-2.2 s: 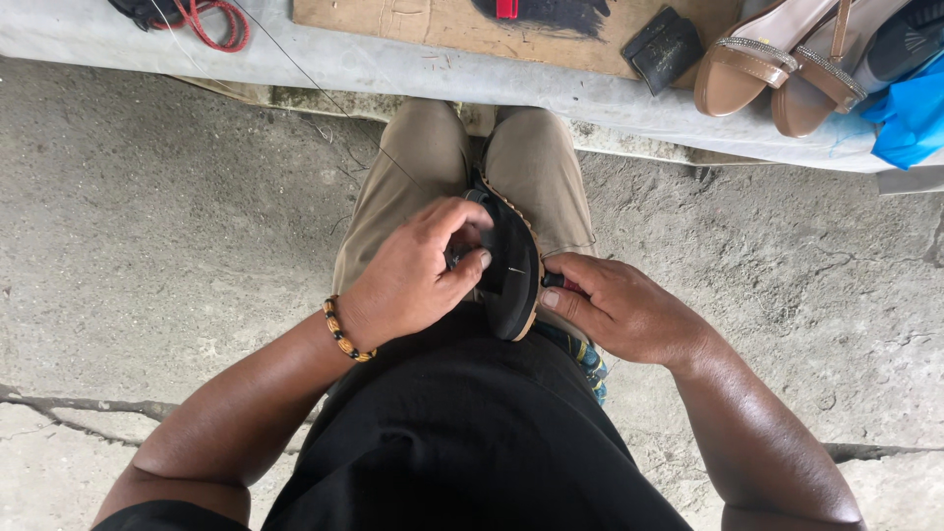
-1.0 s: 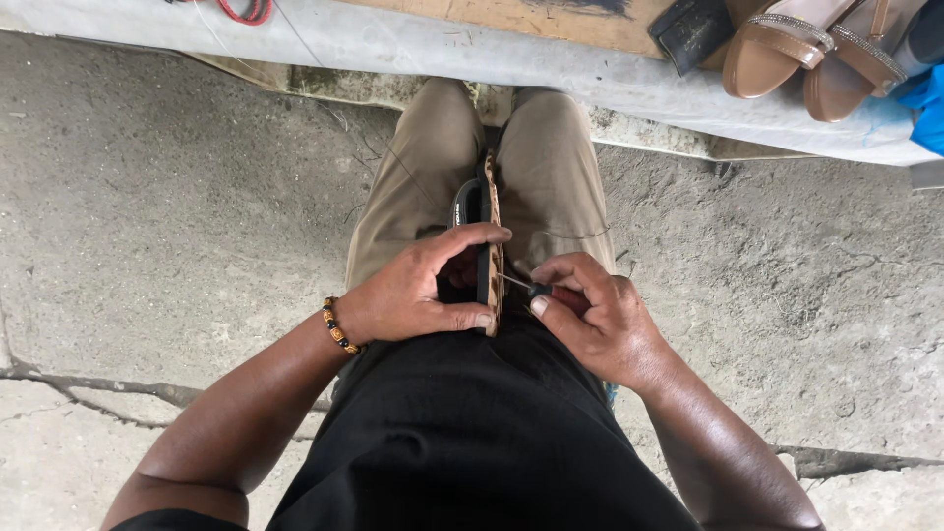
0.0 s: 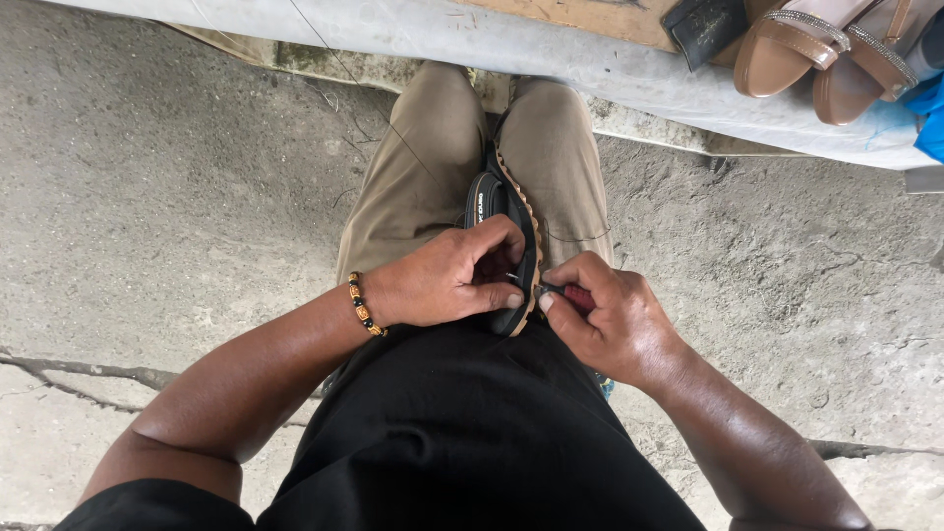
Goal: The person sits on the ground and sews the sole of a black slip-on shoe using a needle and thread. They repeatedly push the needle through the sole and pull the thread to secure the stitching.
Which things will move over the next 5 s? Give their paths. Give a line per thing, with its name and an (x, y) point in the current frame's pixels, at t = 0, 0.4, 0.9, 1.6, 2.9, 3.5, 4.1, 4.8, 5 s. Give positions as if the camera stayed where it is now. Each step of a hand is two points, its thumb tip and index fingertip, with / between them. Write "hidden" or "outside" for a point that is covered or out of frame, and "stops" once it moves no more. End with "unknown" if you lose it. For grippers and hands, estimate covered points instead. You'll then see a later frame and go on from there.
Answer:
black sandal with tan sole: (507, 236) (513, 232) (514, 233) (510, 252) (509, 264) (502, 252) stops
red-handled stitching awl: (563, 294) (561, 277) (558, 278) (568, 282) (546, 269) (917, 354) (542, 301) (561, 316) (552, 313)
thin dark sewing thread: (578, 240) (424, 175) (431, 165) (444, 167) (528, 264) (644, 271) (597, 263) (587, 261) (587, 261)
left hand: (524, 303)/(518, 261) (489, 280)/(495, 282) (494, 293)/(509, 276) (523, 304)/(510, 253) (478, 288)/(451, 302) (483, 283)/(482, 274) (483, 284)/(471, 264) (466, 274)/(469, 235) (487, 307)/(485, 267)
right hand: (553, 300)/(554, 286) (551, 279)/(551, 259) (536, 291)/(546, 266) (520, 297)/(562, 270) (554, 275)/(551, 251) (935, 377)/(902, 314) (516, 290)/(531, 300) (543, 319)/(538, 281) (547, 315)/(534, 285)

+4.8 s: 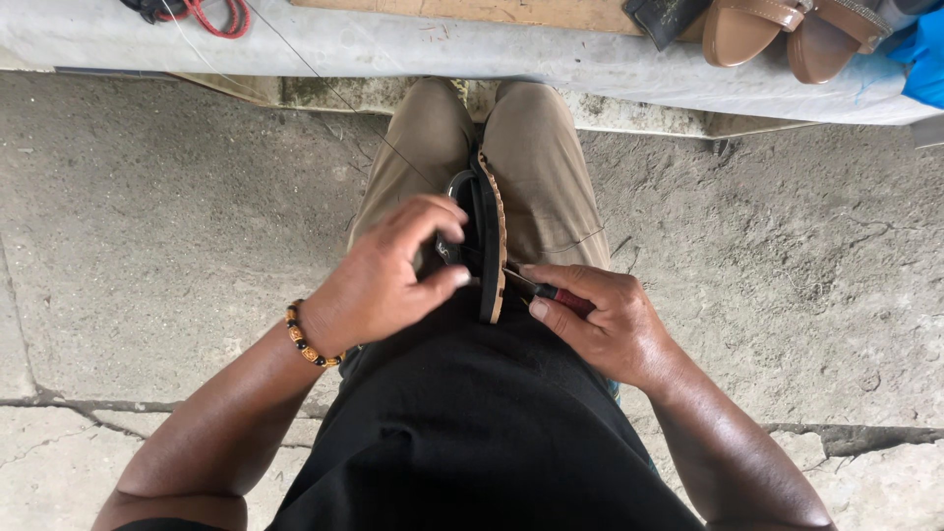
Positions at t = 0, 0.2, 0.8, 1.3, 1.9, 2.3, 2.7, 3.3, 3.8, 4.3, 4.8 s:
black sandal with tan sole: (488, 239) (489, 239) (492, 235) (497, 239) (495, 232) (492, 230) (488, 236) (487, 239) (488, 238) (485, 232) (474, 189)
red-handled stitching awl: (552, 294) (543, 292) (560, 291) (553, 278) (537, 272) (559, 281) (569, 301) (547, 285) (688, 276) (534, 288) (564, 194)
thin dark sewing thread: (578, 240) (578, 240) (578, 240) (578, 240) (413, 194) (531, 271) (543, 267) (520, 273) (614, 238) (570, 233) (429, 166)
left hand: (457, 263)/(454, 225) (480, 292)/(474, 254) (509, 301)/(499, 264) (499, 291)/(492, 249) (493, 300)/(498, 276) (486, 277)/(488, 272) (495, 289)/(478, 242) (432, 276)/(418, 298) (470, 278)/(475, 262) (486, 279)/(439, 259) (433, 151)/(399, 146)
right hand: (534, 298)/(527, 262) (538, 294)/(523, 267) (547, 293)/(549, 280) (541, 290)/(538, 263) (525, 282)/(526, 270) (518, 284)/(564, 285) (562, 296)/(540, 291) (548, 287)/(537, 268) (796, 205)/(777, 149) (511, 277)/(526, 298) (534, 197)/(536, 205)

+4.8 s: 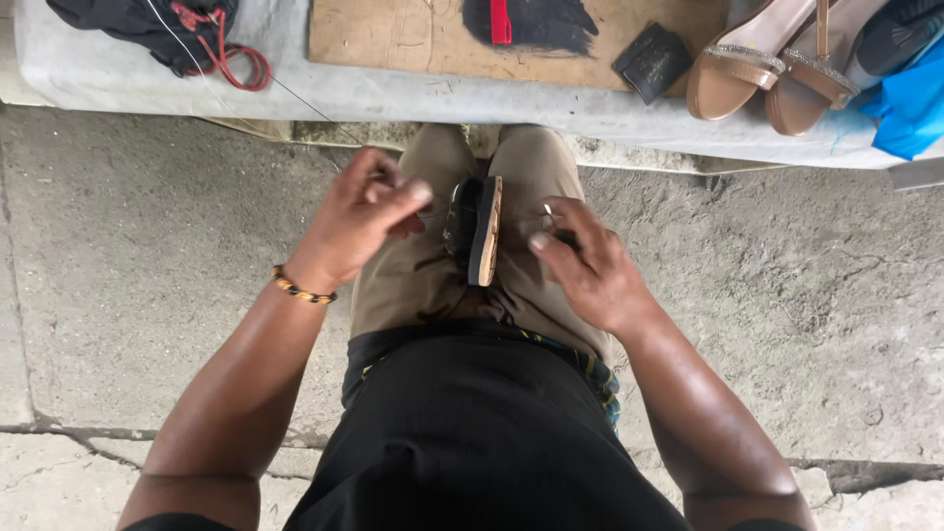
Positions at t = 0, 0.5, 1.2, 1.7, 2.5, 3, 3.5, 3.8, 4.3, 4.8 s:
black sandal with tan sole: (476, 230) (485, 231) (496, 236) (505, 228) (511, 224) (512, 222) (509, 227) (504, 229) (493, 232) (492, 234)
red-handled stitching awl: (561, 236) (555, 259) (569, 263) (575, 267) (570, 250) (562, 244) (563, 249) (574, 250) (562, 267) (554, 245)
thin dark sewing thread: (435, 211) (403, 160) (403, 160) (403, 160) (403, 160) (408, 174) (422, 183) (426, 183) (531, 236) (520, 238)
left hand: (438, 197)/(407, 190) (466, 242)/(466, 209) (498, 258)/(496, 226) (521, 262)/(521, 233) (529, 260)/(529, 225) (472, 236)/(483, 237) (489, 248)/(508, 238) (490, 240)/(499, 237) (483, 243)/(491, 226) (479, 241)/(495, 223)
right hand: (533, 239)/(534, 245) (537, 265)/(533, 229) (555, 259)/(557, 250) (569, 265)/(572, 265) (563, 256)/(556, 246) (559, 243)/(547, 236) (534, 254)/(557, 244) (524, 262)/(574, 258) (573, 252)/(553, 255) (541, 249)/(539, 225)

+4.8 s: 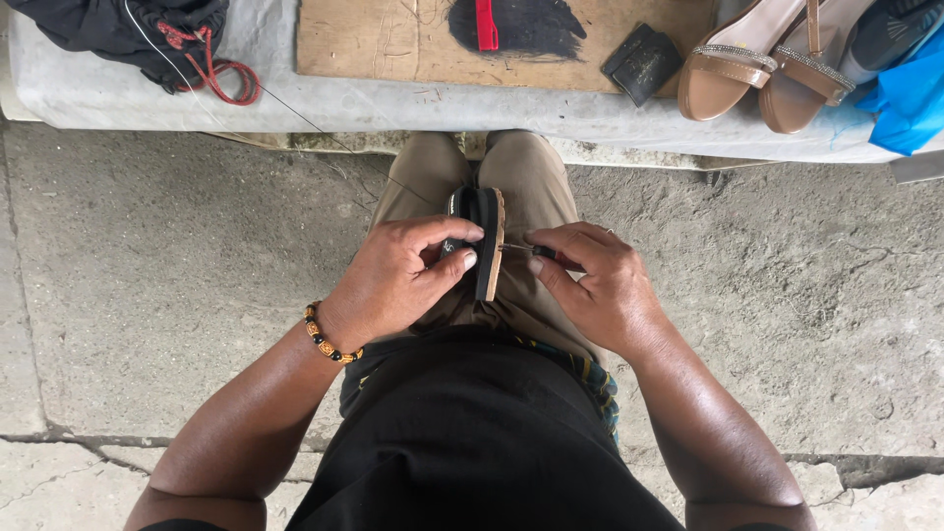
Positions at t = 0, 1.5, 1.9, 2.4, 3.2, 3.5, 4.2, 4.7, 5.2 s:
black sandal with tan sole: (484, 242) (483, 240) (481, 238) (474, 240) (425, 222) (406, 217) (428, 204) (463, 229) (456, 235)
red-handled stitching awl: (546, 252) (545, 260) (537, 261) (559, 270) (545, 288) (539, 288) (535, 263) (541, 267) (500, 264)
thin dark sewing thread: (510, 246) (426, 221) (423, 228) (396, 224) (305, 170) stops
left hand: (469, 250)/(485, 231) (445, 252)/(422, 256) (411, 229)/(373, 257) (331, 184)/(327, 179) (406, 254)/(380, 223) (364, 244)/(350, 217) (408, 223)/(395, 196) (460, 267)/(445, 225) (457, 273)/(431, 229)
right hand: (533, 256)/(530, 232) (486, 260)/(529, 265) (487, 257)/(527, 275) (546, 277)/(535, 259) (521, 293)/(521, 267) (517, 294)/(514, 274) (519, 265)/(516, 254) (543, 266)/(527, 258) (488, 271)/(490, 241)

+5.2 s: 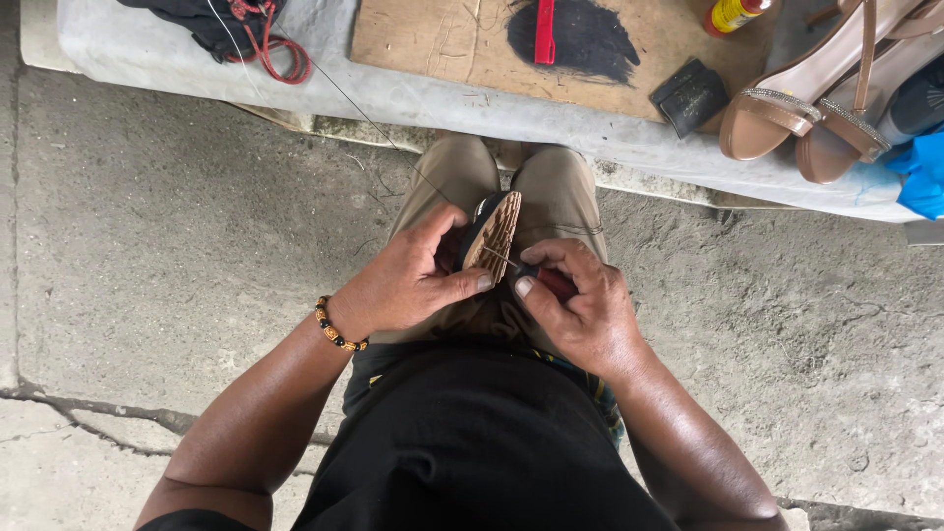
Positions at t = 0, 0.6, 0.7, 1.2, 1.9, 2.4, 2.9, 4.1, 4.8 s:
black sandal with tan sole: (491, 239) (488, 236) (482, 237) (474, 238) (527, 252) (538, 244) (539, 240) (549, 243) (555, 241)
red-handled stitching awl: (537, 274) (528, 270) (520, 266) (505, 267) (602, 296) (616, 295) (597, 299) (596, 260) (597, 255)
thin dark sewing thread: (406, 159) (406, 159) (406, 159) (406, 159) (406, 159) (406, 159) (406, 159) (434, 182) (428, 177)
left hand: (492, 277)/(468, 230) (478, 261)/(462, 231) (462, 241)/(455, 225) (444, 247)/(449, 235) (531, 299)/(532, 265) (555, 300)/(547, 267) (569, 311)/(563, 274) (540, 258)/(547, 245) (549, 250)/(553, 236)
right hand: (524, 279)/(529, 250) (511, 270)/(514, 249) (502, 268)/(504, 249) (492, 270)/(491, 248) (590, 294)/(584, 283) (603, 289)/(600, 289) (587, 293)/(586, 288) (591, 267)/(584, 262) (588, 263)/(579, 262)

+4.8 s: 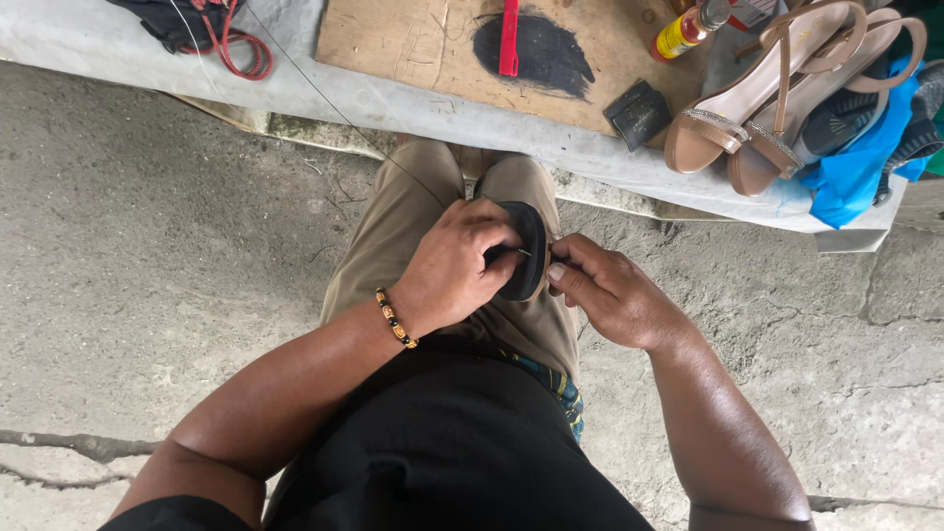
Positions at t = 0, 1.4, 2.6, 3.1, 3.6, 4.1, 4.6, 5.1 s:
black sandal with tan sole: (521, 248) (530, 252) (499, 245) stops
red-handled stitching awl: (561, 261) (568, 267) (566, 294) (558, 275) (567, 285) (682, 322) (547, 282) (575, 277)
thin dark sewing thread: (413, 177) (433, 183) (555, 236) (549, 247) (551, 237) (595, 263) (552, 212) (543, 201)
left hand: (516, 256)/(520, 243) (516, 260)/(535, 229) (486, 256)/(493, 238) (472, 263)/(498, 243) (468, 264)/(496, 245) (483, 274)/(456, 285) (484, 265)/(474, 251) (515, 297)/(481, 255)
right hand: (553, 268)/(544, 268) (558, 272)/(552, 267) (575, 278)/(547, 290) (542, 276)/(541, 255) (547, 288)/(548, 267) (750, 318)/(778, 253) (519, 264)/(537, 275) (562, 276)/(549, 261)

